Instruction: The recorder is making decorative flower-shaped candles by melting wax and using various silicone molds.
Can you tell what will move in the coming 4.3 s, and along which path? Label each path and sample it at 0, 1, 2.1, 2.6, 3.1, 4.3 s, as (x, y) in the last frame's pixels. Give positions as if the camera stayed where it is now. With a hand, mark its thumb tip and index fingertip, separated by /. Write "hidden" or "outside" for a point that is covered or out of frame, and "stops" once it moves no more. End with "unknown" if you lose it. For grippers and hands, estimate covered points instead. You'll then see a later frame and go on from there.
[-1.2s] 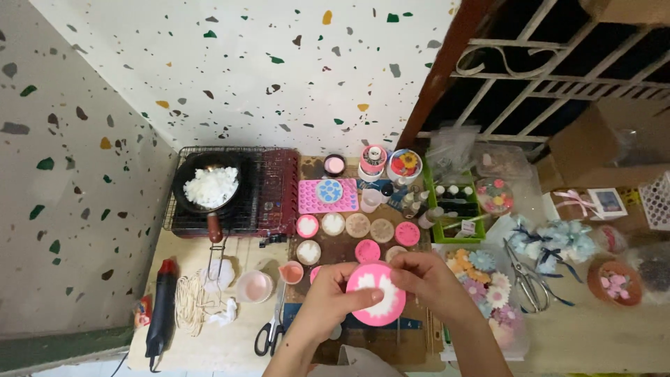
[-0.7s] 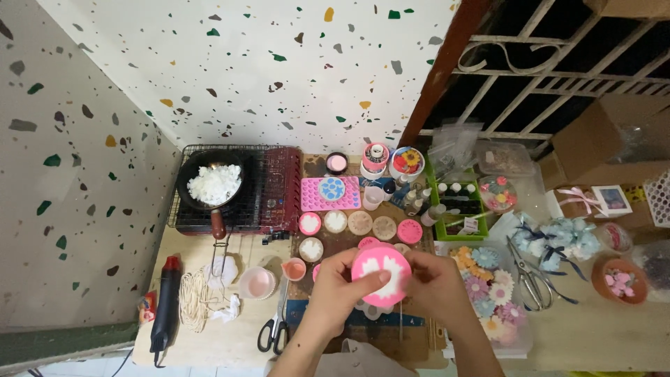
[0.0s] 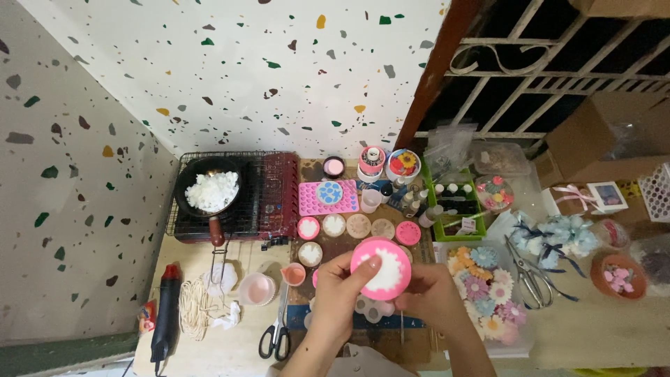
round pink silicone flower mold: (380, 269) (381, 290) (381, 260) (376, 273) (379, 284) (388, 270)
white wax daisy flower: (382, 270) (381, 291) (382, 261) (374, 274) (376, 283) (393, 274)
left hand: (374, 261)/(381, 259) (377, 260)/(380, 269) (372, 247)/(382, 251) (376, 251)/(385, 261) (373, 257)/(383, 264) (376, 268)/(379, 261)
right hand: (394, 294)/(392, 280) (396, 307)/(394, 298) (390, 283)/(389, 276) (385, 299)/(384, 285) (385, 315)/(384, 298) (385, 292)/(411, 261)

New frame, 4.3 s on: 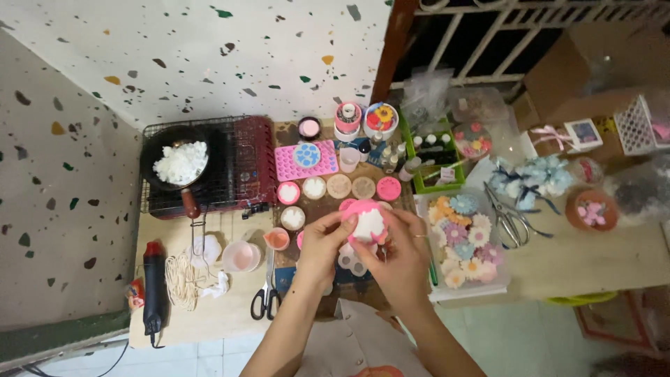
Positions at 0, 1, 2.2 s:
round pink silicone flower mold: (363, 221) (375, 235) (361, 231)
white wax daisy flower: (368, 224) (438, 222) hidden
left hand: (352, 221)/(356, 215) (354, 229)/(362, 226) (342, 235)/(350, 231)
right hand: (361, 242)/(383, 209) (453, 228)/(440, 210) (474, 213)/(473, 211)

